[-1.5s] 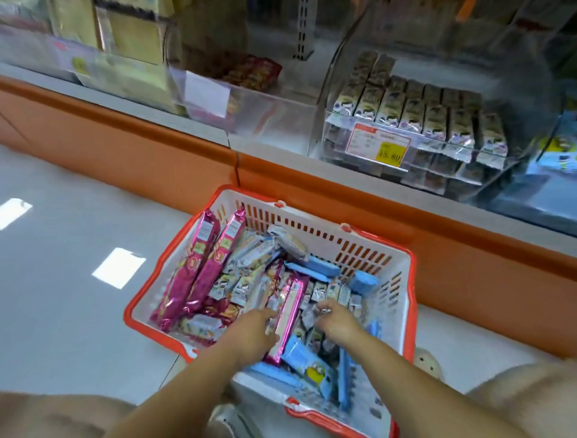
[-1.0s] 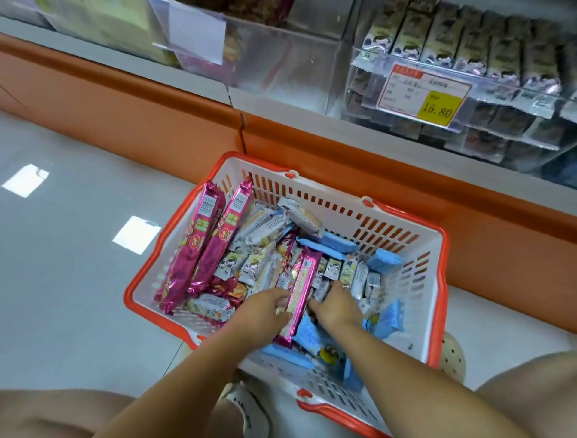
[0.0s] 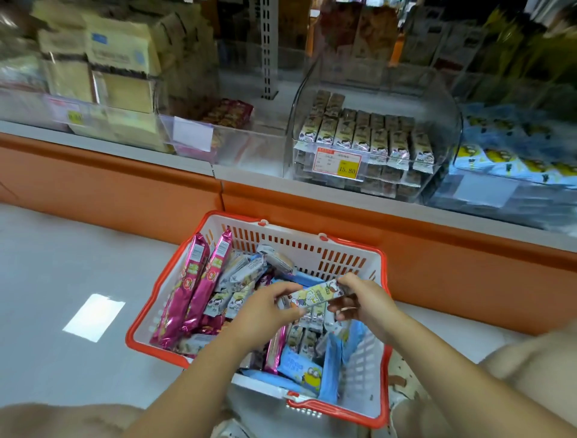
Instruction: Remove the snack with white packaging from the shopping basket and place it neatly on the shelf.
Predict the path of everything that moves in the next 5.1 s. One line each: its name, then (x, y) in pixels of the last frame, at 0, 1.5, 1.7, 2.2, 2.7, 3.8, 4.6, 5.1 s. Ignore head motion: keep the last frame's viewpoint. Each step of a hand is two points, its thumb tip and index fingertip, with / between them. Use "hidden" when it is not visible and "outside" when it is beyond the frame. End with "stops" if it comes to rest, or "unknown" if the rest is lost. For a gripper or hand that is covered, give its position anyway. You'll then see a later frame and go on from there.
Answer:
small white snack bar: (314, 294) (350, 107) stops
small white snack bar: hidden hidden hidden (319, 302) (316, 304) (336, 206) (364, 109) (365, 109)
left hand: (306, 307)/(305, 285) (298, 139)/(287, 90) (285, 170)/(286, 131) (269, 304)/(272, 278) (268, 316)/(268, 292) (330, 205)/(338, 201) (307, 128)/(288, 86) (298, 213)/(300, 187)
right hand: (335, 280)/(328, 289) (366, 92)/(355, 87) (358, 93)/(346, 75) (320, 302)/(320, 293) (304, 310)/(322, 311) (336, 243)/(342, 211) (362, 112)/(364, 113) (332, 191)/(322, 182)

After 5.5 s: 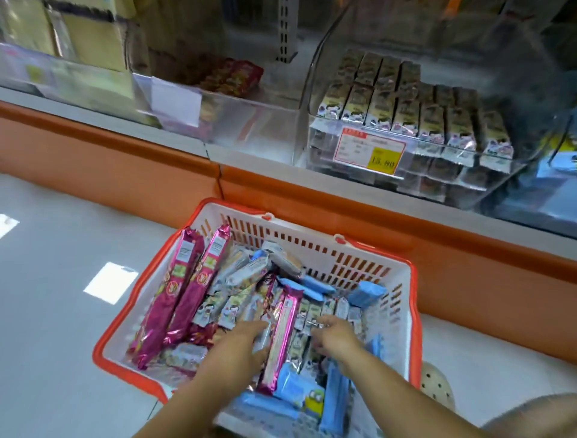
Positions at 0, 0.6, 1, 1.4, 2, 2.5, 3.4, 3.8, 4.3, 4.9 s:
small white snack bar: (312, 318) (302, 315) (315, 317) (343, 296) (440, 104) (448, 62) (430, 84) stops
left hand: (266, 345)/(268, 315) (259, 338)/(258, 311) (292, 313)/(291, 306) (349, 300)/(355, 296) (410, 105)/(397, 71) (333, 101)/(313, 34) (281, 307)/(285, 277) (261, 320)/(261, 296) (252, 315)/(256, 290) (265, 265)/(276, 273)
right hand: (311, 332)/(314, 324) (300, 327)/(299, 328) (327, 327)/(326, 314) (360, 335)/(358, 315) (444, 143)/(473, 88) (455, 65)/(449, 76) (340, 299)/(335, 286) (301, 286)/(304, 277) (291, 263)/(290, 269) (302, 285)/(310, 283)

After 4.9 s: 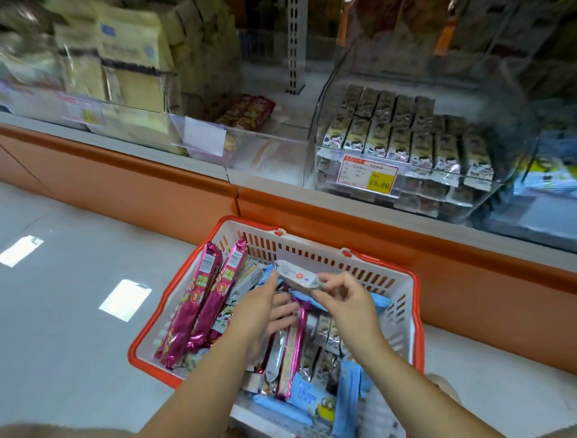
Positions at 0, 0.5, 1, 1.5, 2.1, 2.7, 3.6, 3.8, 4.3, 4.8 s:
small white snack bar: (298, 275) (344, 279) (415, 156) (453, 104) (445, 120) (446, 109) stops
small white snack bar: hidden hidden hidden hidden hidden hidden (254, 310) (259, 306) (303, 265) (515, 90)
left hand: (279, 275)/(289, 282) (327, 260)/(330, 258) (395, 171)/(384, 149) (367, 150)/(339, 86) (368, 155)/(346, 87) (351, 164)/(337, 89) (234, 334)/(235, 299) (236, 336)/(233, 299) (285, 296)/(293, 278) (363, 164)/(354, 98)
right hand: (313, 293)/(320, 291) (362, 310)/(365, 294) (443, 162)/(450, 137) (463, 71)/(460, 68) (438, 106)/(439, 89) (441, 96)/(440, 77) (254, 291)/(274, 282) (255, 296)/(273, 281) (308, 267)/(312, 248) (514, 95)/(512, 49)

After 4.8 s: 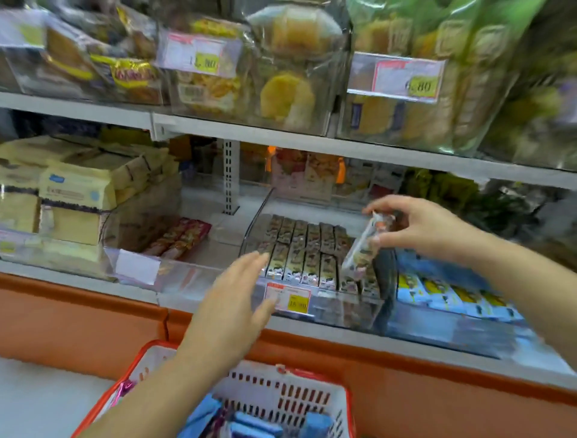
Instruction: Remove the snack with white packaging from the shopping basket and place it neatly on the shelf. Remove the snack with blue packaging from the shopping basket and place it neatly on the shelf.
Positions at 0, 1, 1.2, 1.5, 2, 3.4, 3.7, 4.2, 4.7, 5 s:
blue Minion snack packet: outside outside outside outside outside (331, 378) (451, 276) (407, 278) (413, 276) (413, 276)
left hand: (279, 293)/(269, 244) (277, 278)/(249, 222) (261, 291)/(240, 244) outside/(190, 410) outside (315, 414)/(315, 386) (389, 307)/(387, 271) (398, 288)/(396, 241) (284, 411)/(283, 373) outside
right hand: (369, 243)/(361, 218) (355, 212)/(350, 203) (340, 208)/(330, 202) (269, 420)/(263, 408) outside (317, 396)/(312, 373) (437, 290)/(441, 275) (402, 269)/(411, 262) (342, 388)/(333, 387) outside

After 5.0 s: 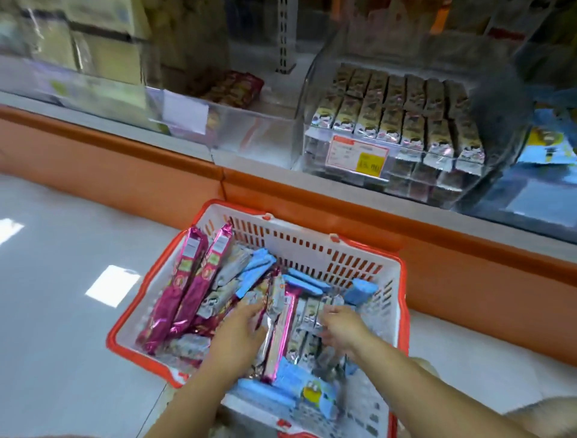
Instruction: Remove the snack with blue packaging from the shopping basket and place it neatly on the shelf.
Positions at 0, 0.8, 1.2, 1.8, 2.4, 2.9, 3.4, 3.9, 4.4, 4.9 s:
blue Minion snack packet: (302, 284) (304, 283) (310, 286) outside outside hidden hidden hidden (571, 149) (571, 149)
blue Minion snack packet: (258, 259) (258, 259) (258, 259) (258, 259) (258, 259) (258, 259) (252, 261) (253, 263) (319, 254) (567, 180)
left hand: (265, 325)/(264, 302) (261, 325)/(260, 303) (293, 290)/(295, 287) (495, 200)/(494, 163) (537, 161)/(543, 81) (259, 287)/(254, 258) (232, 311)/(228, 281) (243, 308)/(238, 282) (300, 276)/(303, 269) (508, 226)/(511, 202)
right hand: (322, 316)/(318, 316) (316, 300)/(318, 297) (342, 296)/(346, 279) (575, 163)/outside outside (316, 273)/(312, 260) (264, 253)/(267, 265) (276, 259)/(272, 259) (356, 238)/(351, 238) (566, 192)/outside

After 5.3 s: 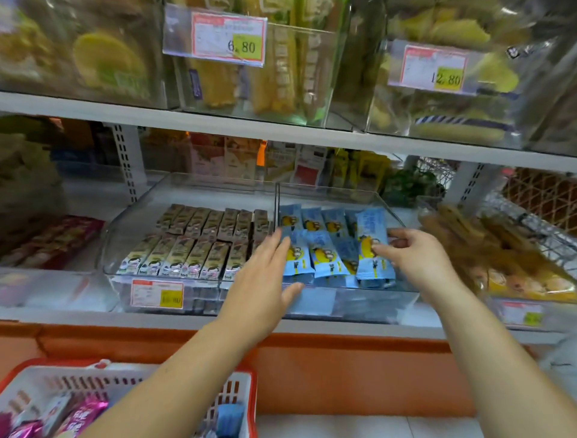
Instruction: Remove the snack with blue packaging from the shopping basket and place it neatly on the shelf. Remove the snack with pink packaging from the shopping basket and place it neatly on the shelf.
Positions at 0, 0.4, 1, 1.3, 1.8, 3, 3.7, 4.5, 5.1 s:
blue Minion snack packet: (372, 244) (357, 257) hidden hidden hidden (352, 260) stops
blue Minion snack packet: outside outside outside outside outside (142, 406) (391, 238) (383, 262) hidden
left hand: (303, 276)/(286, 226) (284, 294)/(278, 243) outside outside outside (136, 391)/(154, 375) (303, 264)/(288, 221) (301, 269)/(286, 220) (80, 433)/(84, 381)
right hand: (369, 245)/(378, 237) (369, 239)/(375, 237) (155, 428)/(152, 434) (127, 431)/outside (111, 416)/(121, 424) (201, 399)/(195, 377) (393, 237)/(414, 204) (370, 255)/(365, 243) (164, 381)/(157, 356)

